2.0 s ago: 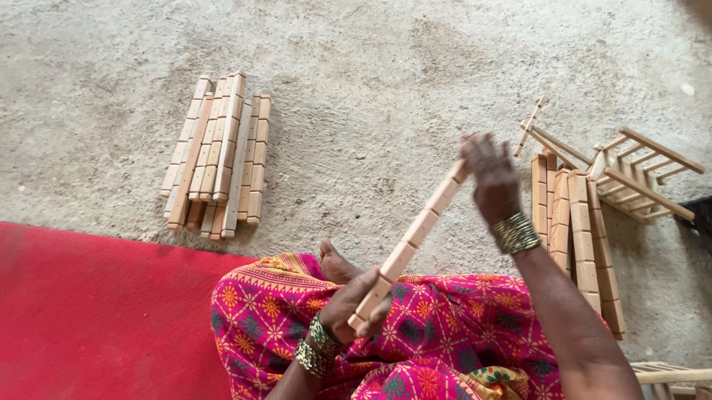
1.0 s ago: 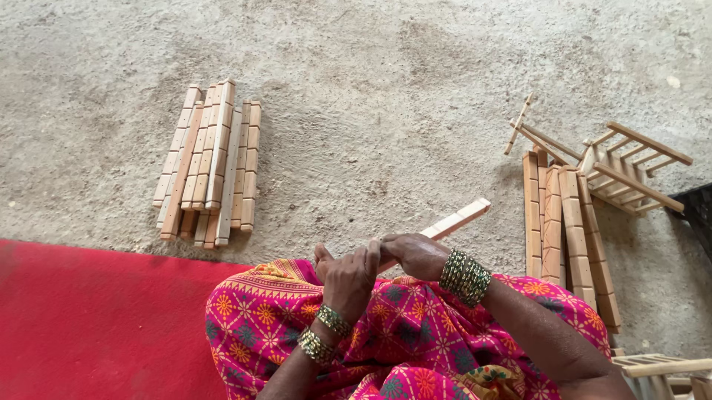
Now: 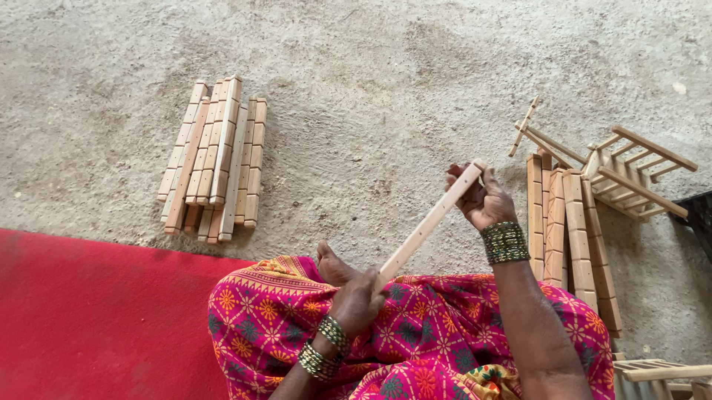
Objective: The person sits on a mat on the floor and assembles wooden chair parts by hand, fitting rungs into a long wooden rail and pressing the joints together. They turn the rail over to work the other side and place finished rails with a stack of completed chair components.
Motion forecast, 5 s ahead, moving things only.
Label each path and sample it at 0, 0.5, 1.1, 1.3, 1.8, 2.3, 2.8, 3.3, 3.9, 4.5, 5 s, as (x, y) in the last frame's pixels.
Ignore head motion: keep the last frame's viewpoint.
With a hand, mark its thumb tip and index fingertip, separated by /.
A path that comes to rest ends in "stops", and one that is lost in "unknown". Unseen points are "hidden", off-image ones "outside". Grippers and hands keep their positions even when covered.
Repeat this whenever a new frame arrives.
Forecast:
grooved pinkish wooden rail: (425, 229) (408, 208) (388, 213) (384, 220) (383, 225) (377, 228) (376, 229) (371, 228) (402, 226) (406, 217) (404, 211)
small red sandpaper piece: (456, 176) (390, 223) (408, 221) hidden hidden hidden hidden hidden (417, 177) (455, 145) (410, 202)
left hand: (382, 295)/(374, 273) (399, 257)/(402, 264) (381, 238)/(387, 248) (379, 242)/(387, 239) (363, 246)/(382, 246) (355, 244)/(377, 253) (366, 249)/(373, 254) (358, 252)/(372, 257) (359, 245)/(384, 257) (382, 258)/(394, 254) (367, 264)/(365, 256)
right hand: (493, 169)/(473, 164) (415, 205)/(396, 210) (412, 228)/(410, 215) (382, 251)/(376, 234) (375, 267)/(369, 249) (368, 261)/(369, 242) (376, 263)/(371, 250) (367, 278)/(354, 249) (422, 185)/(418, 188) (463, 154)/(455, 143) (425, 204)/(415, 194)

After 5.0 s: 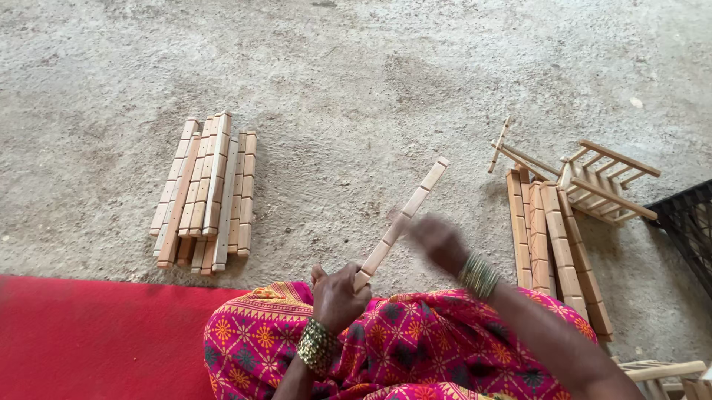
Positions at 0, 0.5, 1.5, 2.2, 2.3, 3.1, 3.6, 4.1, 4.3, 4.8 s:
grooved pinkish wooden rail: (395, 231) (394, 230) (404, 252) (373, 225) (360, 229) (387, 250) (391, 244) (400, 256) (396, 260) (410, 253)
small red sandpaper piece: (400, 222) hidden hidden hidden hidden (357, 272) (358, 276) (400, 234) (360, 274) (444, 175)
left hand: (362, 286)/(360, 278) (363, 287)/(358, 282) (383, 289)/(399, 306) (352, 258)/(379, 262) (344, 256)/(370, 255) (367, 286)/(380, 285) (378, 295)/(377, 284) (362, 301)/(361, 286) (360, 304)/(355, 283) (378, 320)/(373, 301)
right hand: (414, 224)/(405, 214) (415, 238)/(400, 230) (418, 208)/(411, 207) (392, 260)/(382, 243) (387, 283)/(373, 264) (375, 282)/(365, 272) (382, 285)/(369, 273) (400, 243)/(393, 244) (381, 289)/(368, 277) (464, 191)/(452, 174)

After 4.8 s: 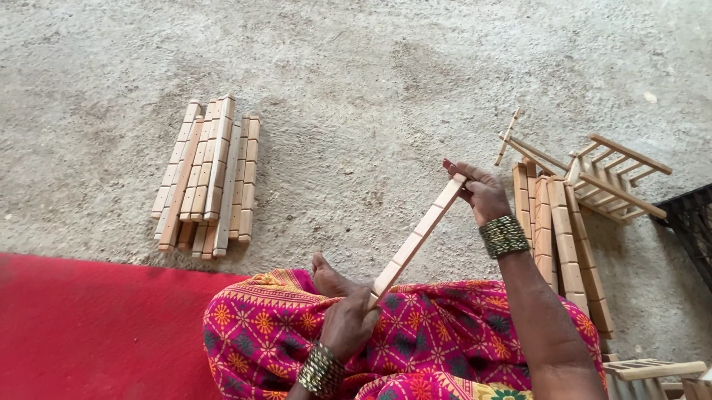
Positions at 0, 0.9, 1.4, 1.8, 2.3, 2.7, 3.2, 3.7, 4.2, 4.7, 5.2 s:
grooved pinkish wooden rail: (412, 244) (412, 243) (375, 198) (374, 209) (412, 236) (393, 212) (392, 214) (425, 230) (402, 229) (409, 256) (406, 257)
small red sandpaper piece: (449, 167) (431, 167) (434, 160) (437, 155) (441, 147) (379, 216) (365, 241) (455, 149) (401, 188) (438, 177) (453, 156)
left hand: (378, 310)/(373, 290) (389, 268)/(395, 285) (372, 226)/(381, 234) (369, 224)/(378, 230) (390, 254)/(399, 268) (389, 263)/(375, 246) (390, 263)/(379, 258) (400, 292)/(401, 277) (384, 263)/(395, 267) (389, 288)/(395, 298) (383, 285)/(394, 301)
right hand: (469, 184)/(457, 166) (445, 183)/(436, 168) (392, 239)/(383, 216) (396, 284)/(382, 256) (448, 163)/(442, 147) (393, 228)/(384, 220) (385, 260)/(374, 250) (477, 169)/(464, 147) (422, 206)/(406, 189) (452, 192)/(445, 176) (466, 178)/(462, 158)

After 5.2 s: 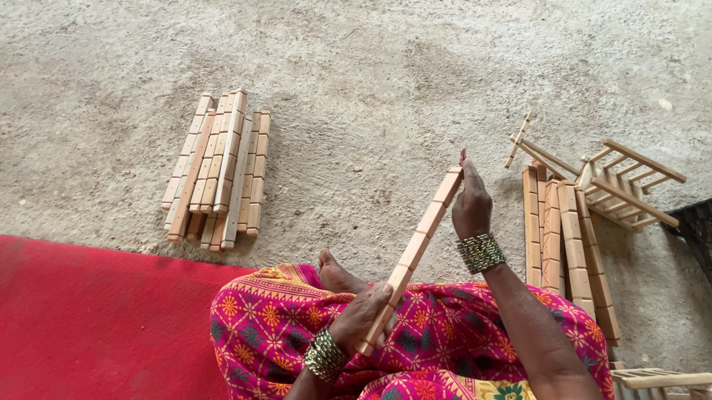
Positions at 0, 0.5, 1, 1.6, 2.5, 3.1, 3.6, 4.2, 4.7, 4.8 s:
grooved pinkish wooden rail: (412, 257) (376, 226) (378, 220) (398, 236) (411, 234) (408, 229) (421, 233) (403, 228) (418, 227) (405, 213)
small red sandpaper piece: (463, 157) (362, 249) (366, 244) (370, 238) (427, 192) (459, 165) (473, 154) (386, 217) (425, 179) (388, 211)
left hand: (388, 284)/(398, 300) (343, 246)/(379, 257) (345, 240)/(388, 254) (383, 278)/(384, 258) (368, 261)/(370, 250) (363, 274)/(360, 266) (391, 293)/(384, 285) (390, 292)/(386, 276) (404, 288)/(398, 276) (399, 272)/(389, 264)
right hand: (475, 180)/(471, 159) (381, 276)/(370, 261) (379, 269)/(370, 255) (390, 245)/(387, 235) (456, 203)/(460, 202) (464, 173)/(461, 164) (484, 177)/(479, 157) (399, 233)/(392, 223) (445, 197)/(431, 173) (410, 223)/(397, 208)

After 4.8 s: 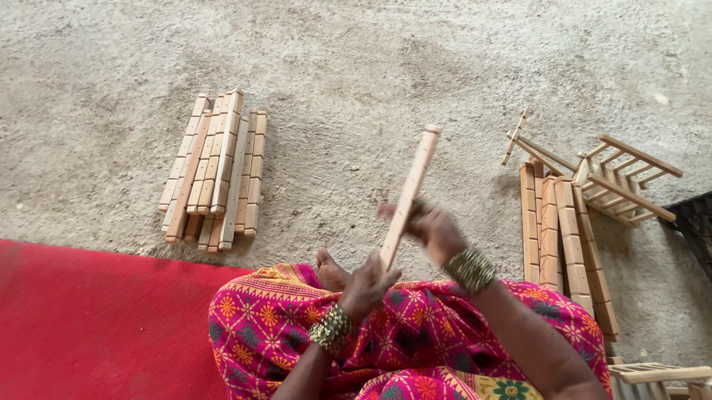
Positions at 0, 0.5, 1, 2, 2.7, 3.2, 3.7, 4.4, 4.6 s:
grooved pinkish wooden rail: (402, 211) (406, 220) (403, 231) (433, 208) (602, 228) (612, 263) stops
grooved tan wooden rail: (256, 172) (256, 172) (256, 172) (256, 172) (256, 172) (256, 172) (256, 172) (294, 207) (302, 205)
small red sandpaper piece: (386, 210) (437, 188) (404, 192) (420, 211) (544, 209) (627, 208) (446, 188) (429, 215) (424, 220)
pale greyish wooden rail: (235, 183) (235, 183) (235, 183) (235, 183) (234, 182) (235, 183) (238, 183) (244, 200) (244, 200)
left hand: (398, 270)/(387, 262) (383, 246)/(394, 258) (383, 256)/(391, 263) (425, 256)/(433, 248) (251, 228)/(230, 223) (254, 237)/(228, 222) (277, 232)/(241, 213) (264, 257)/(245, 240) (277, 241)/(268, 240)
right hand: (408, 221)/(394, 207) (449, 201)/(452, 178) (419, 208)/(407, 199) (443, 222)/(424, 215) (605, 256)/(620, 261) (608, 215)/(606, 210) (438, 207)/(439, 198) (422, 229)/(423, 220) (421, 232)/(417, 224)

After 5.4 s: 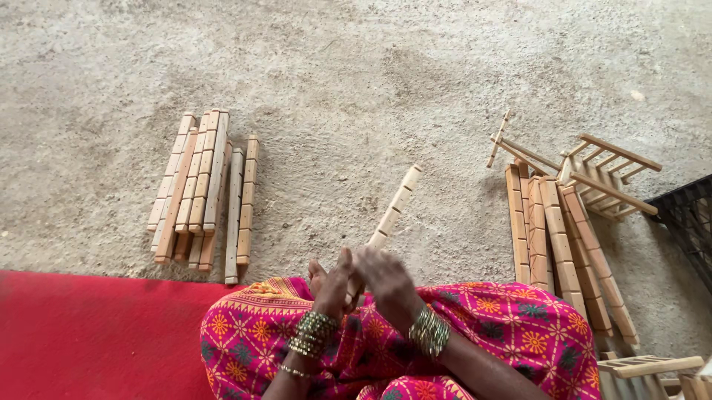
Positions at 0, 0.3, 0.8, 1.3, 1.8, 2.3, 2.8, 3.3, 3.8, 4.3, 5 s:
grooved tan wooden rail: (384, 231) (396, 241) (391, 205) (376, 225) (401, 243) (400, 245) (387, 240) (397, 224) (401, 195) (401, 217) (394, 204)
small red sandpaper piece: (362, 253) (395, 206) (365, 236) (376, 242) (432, 166) (403, 194) (359, 273) (368, 244) (413, 198) (411, 205) (405, 215)
left hand: (346, 250)/(361, 259) (374, 275)/(376, 280) (377, 259)/(381, 263) (356, 259)/(374, 266) (369, 278)/(399, 276) (384, 288)/(389, 282) (384, 301)/(377, 280) (382, 274)/(373, 257) (387, 254)/(382, 226) (395, 238)/(397, 230) (394, 222)/(396, 207)
right hand: (366, 268)/(362, 256) (409, 210)/(404, 205) (379, 261)/(367, 247) (381, 247)/(376, 229) (443, 176)/(436, 160) (419, 198)/(414, 188) (379, 265)/(377, 258) (393, 235)/(387, 227) (413, 214)/(411, 197) (411, 209)/(402, 200) (405, 226)/(411, 204)

